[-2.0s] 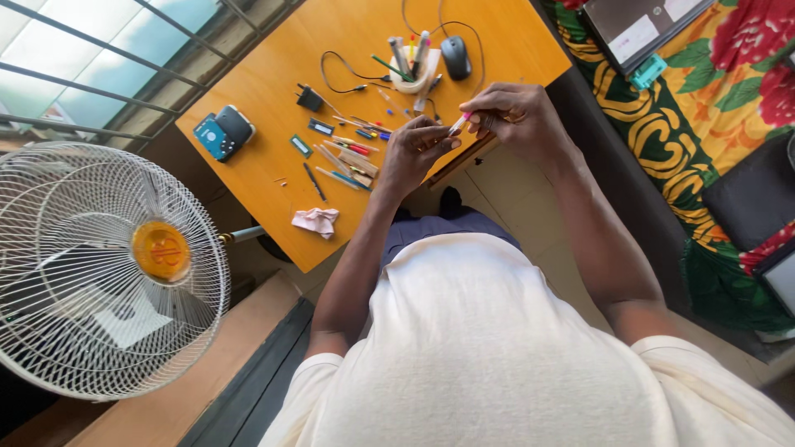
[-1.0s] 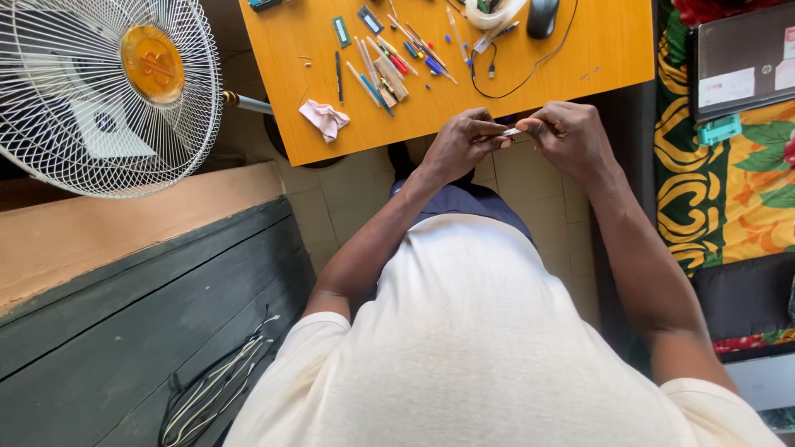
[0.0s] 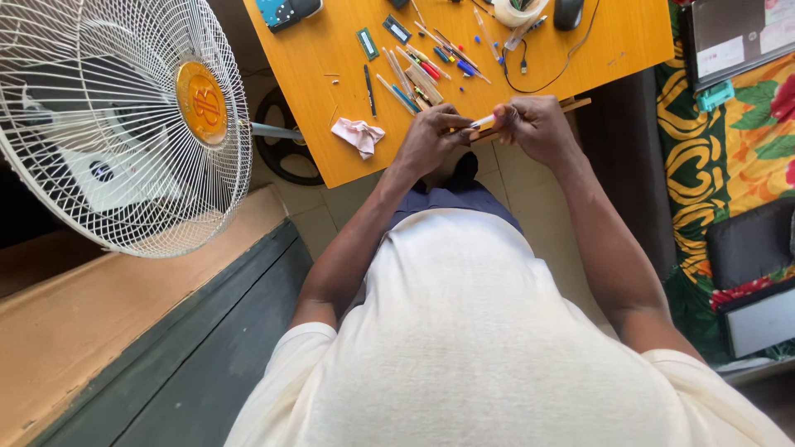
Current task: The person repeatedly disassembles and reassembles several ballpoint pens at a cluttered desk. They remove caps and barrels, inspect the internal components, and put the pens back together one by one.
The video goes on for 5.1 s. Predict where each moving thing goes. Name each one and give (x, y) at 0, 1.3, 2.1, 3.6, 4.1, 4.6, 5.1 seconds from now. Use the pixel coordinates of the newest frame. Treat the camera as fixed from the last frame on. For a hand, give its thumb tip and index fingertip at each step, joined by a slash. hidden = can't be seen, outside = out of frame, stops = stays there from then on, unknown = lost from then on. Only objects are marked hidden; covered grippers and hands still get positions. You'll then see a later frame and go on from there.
clear ballpoint pen: (482, 122) (484, 108) (470, 77) (452, 71) (461, 69) (464, 71) (473, 91)
left hand: (474, 136)/(475, 124) (480, 123)/(479, 114) (474, 81)/(475, 65) (445, 82)/(450, 72) (456, 78)/(460, 67) (461, 78)/(465, 68) (469, 97)/(473, 92)
right hand: (499, 108)/(496, 117) (517, 87)/(515, 78) (494, 54)/(488, 49) (465, 63)/(460, 56) (474, 65)/(468, 58) (471, 69)/(473, 59) (477, 82)/(487, 81)

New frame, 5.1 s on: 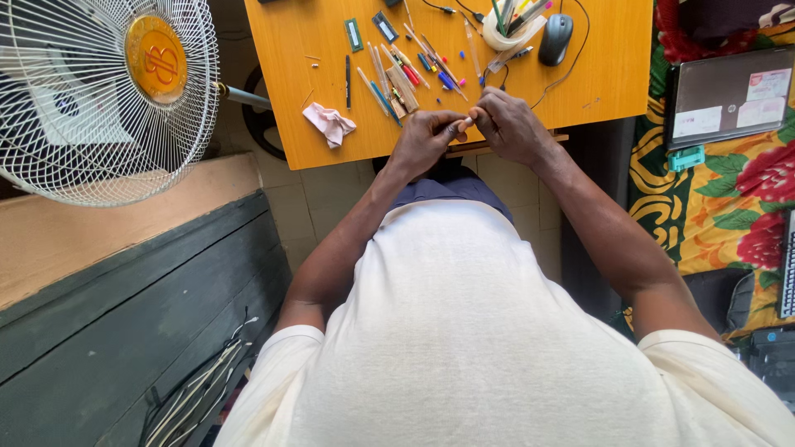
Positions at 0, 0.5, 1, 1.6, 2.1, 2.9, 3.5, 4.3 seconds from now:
clear ballpoint pen: (466, 122) (468, 148) (470, 152) (468, 146) (424, 126) (410, 118) (435, 107) (445, 116)
small blue pen cap: (482, 82) (482, 82) (482, 82) (482, 82) hidden hidden (455, 94) (464, 107)
left hand: (461, 126)/(466, 121) (463, 152)/(469, 152) (466, 156)/(470, 158) (464, 139)/(473, 151) (421, 109)/(428, 92) (401, 103)/(408, 86) (432, 112)/(440, 95) (445, 121)/(454, 104)
right hand: (470, 114)/(480, 115) (475, 150)/(481, 148) (476, 154)/(481, 153) (483, 147)/(483, 138) (475, 76)/(471, 71) (486, 76)/(483, 72) (459, 95)/(459, 83) (467, 102)/(467, 102)

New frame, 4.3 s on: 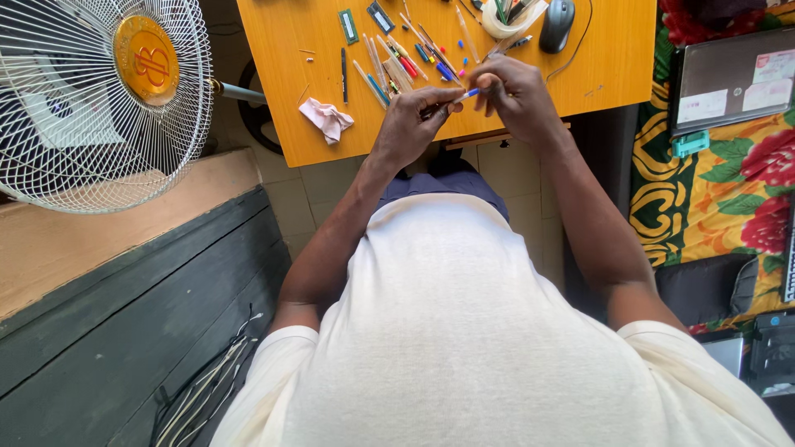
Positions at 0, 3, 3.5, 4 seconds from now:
left hand: (453, 107)/(463, 89) (47, 145)/(43, 102) (346, 89)/(352, 76) (366, 96)/(368, 87)

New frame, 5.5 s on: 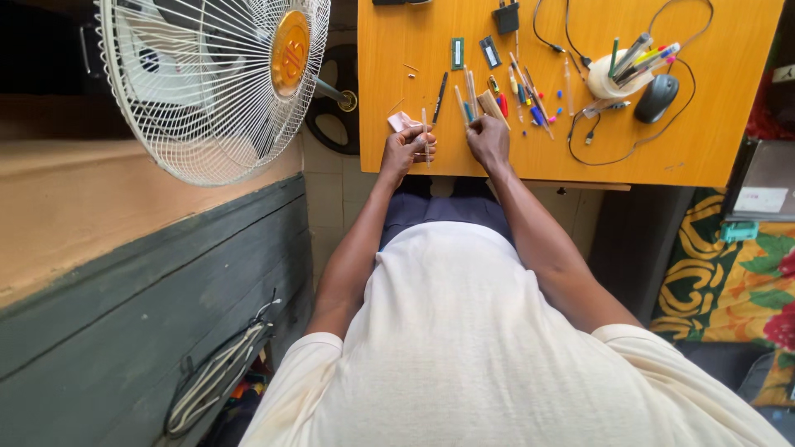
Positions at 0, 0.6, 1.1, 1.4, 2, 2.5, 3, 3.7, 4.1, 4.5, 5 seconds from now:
clear pen barrel: (425, 134) (415, 134) (432, 125) (439, 121) (440, 120) hidden hidden hidden hidden hidden hidden
thin pen ink refill: hidden hidden hidden (520, 60) (550, 124) (542, 153) (539, 140) (538, 153) (539, 154) (543, 154) (552, 160)
translucent pen barrel with yellowish band: (493, 84) (493, 84) (493, 84) (493, 84) (493, 84) (493, 84) (493, 84) (493, 84) (493, 84) (493, 84) (499, 102)
left hand: (424, 134)/(428, 128) (418, 139)/(415, 134) (432, 124)/(433, 118) (438, 118)/(440, 110) (447, 123)/(436, 110) (463, 103)/(450, 103) (451, 104)/(444, 108) (462, 88)/(446, 88) (457, 86)/(444, 92) (457, 83)/(448, 89) (487, 84)/(475, 83)
right hand: (471, 126)/(472, 124) (528, 90)/(529, 85) (519, 78)/(528, 77) (525, 73)/(533, 76) (545, 142)/(547, 136) (540, 169)/(541, 164) (538, 156)/(539, 152) (535, 169)/(537, 165) (536, 169)/(537, 166) (540, 169)/(541, 166) (549, 175)/(550, 171)

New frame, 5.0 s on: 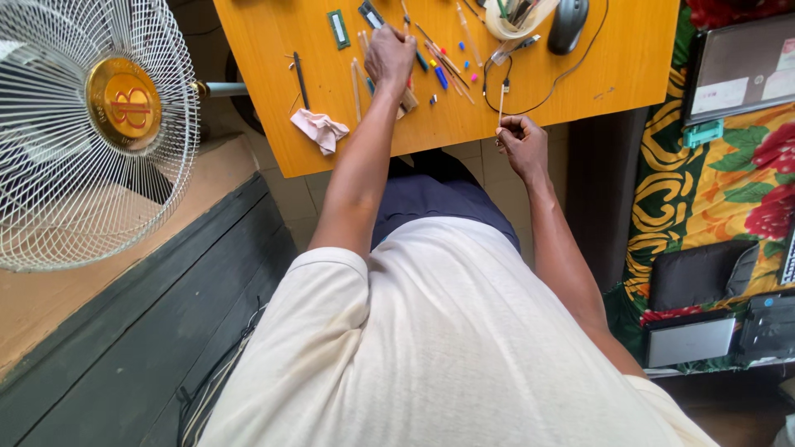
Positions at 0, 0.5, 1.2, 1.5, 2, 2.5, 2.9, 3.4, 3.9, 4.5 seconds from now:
thin pen ink refill: (501, 110) (482, 77) (415, 55) (404, 64) (390, 64) (379, 65) (371, 64) (376, 70) (386, 67) (381, 77)
translucent pen barrel with yellowish band: (416, 65) (429, 85) (389, 139) (377, 141) (369, 144) (369, 145) (369, 148) (372, 150) (366, 144) (359, 130)
left hand: (412, 36)/(400, 36) (418, 66)/(426, 60) (382, 120)/(395, 111) (371, 124)/(384, 116) (364, 126)/(378, 117) (364, 128)/(378, 119) (363, 128)/(378, 119) (362, 127)/(378, 118) (348, 116)/(364, 108) (328, 106)/(344, 92)
right hand: (500, 129)/(500, 124) (467, 96)/(470, 92) (405, 78)/(412, 58) (397, 84)/(403, 66) (384, 91)/(389, 62) (380, 93)/(380, 67) (379, 97)/(373, 74) (379, 93)/(378, 84) (393, 81)/(389, 69) (389, 97)/(387, 74)

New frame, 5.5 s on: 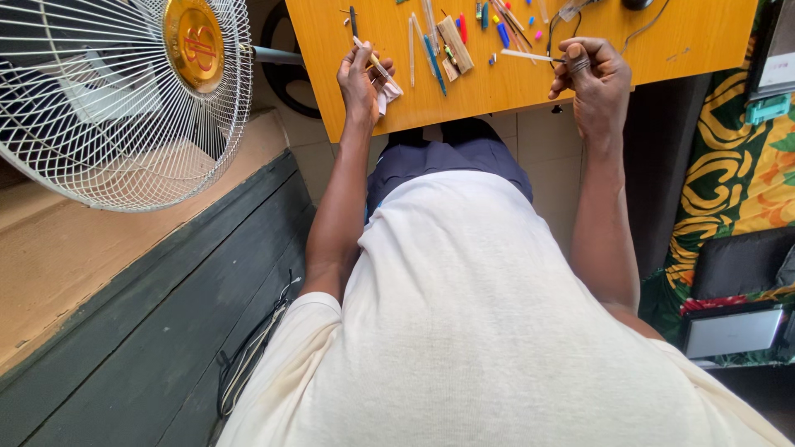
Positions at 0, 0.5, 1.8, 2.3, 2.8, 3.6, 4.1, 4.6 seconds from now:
thin pen ink refill: (534, 56) (533, 61) (556, 72) (598, 62) (620, 67) (546, 43) (563, 77) (524, 52)
translucent pen barrel with yellowish band: (376, 66) (382, 54) (438, 38) (515, 12) outside (437, 32) outside (472, 7)
left hand: (365, 46)/(368, 48) (404, 58)/(394, 58) (442, 51)/(435, 51) unknown
right hand: (572, 46)/(562, 48) (562, 72)/(562, 65) (593, 73)/(590, 75) (631, 75)/(625, 76) (652, 81)/(652, 72) (595, 27)/(596, 21) (602, 79)/(602, 76) (558, 64)/(565, 54)

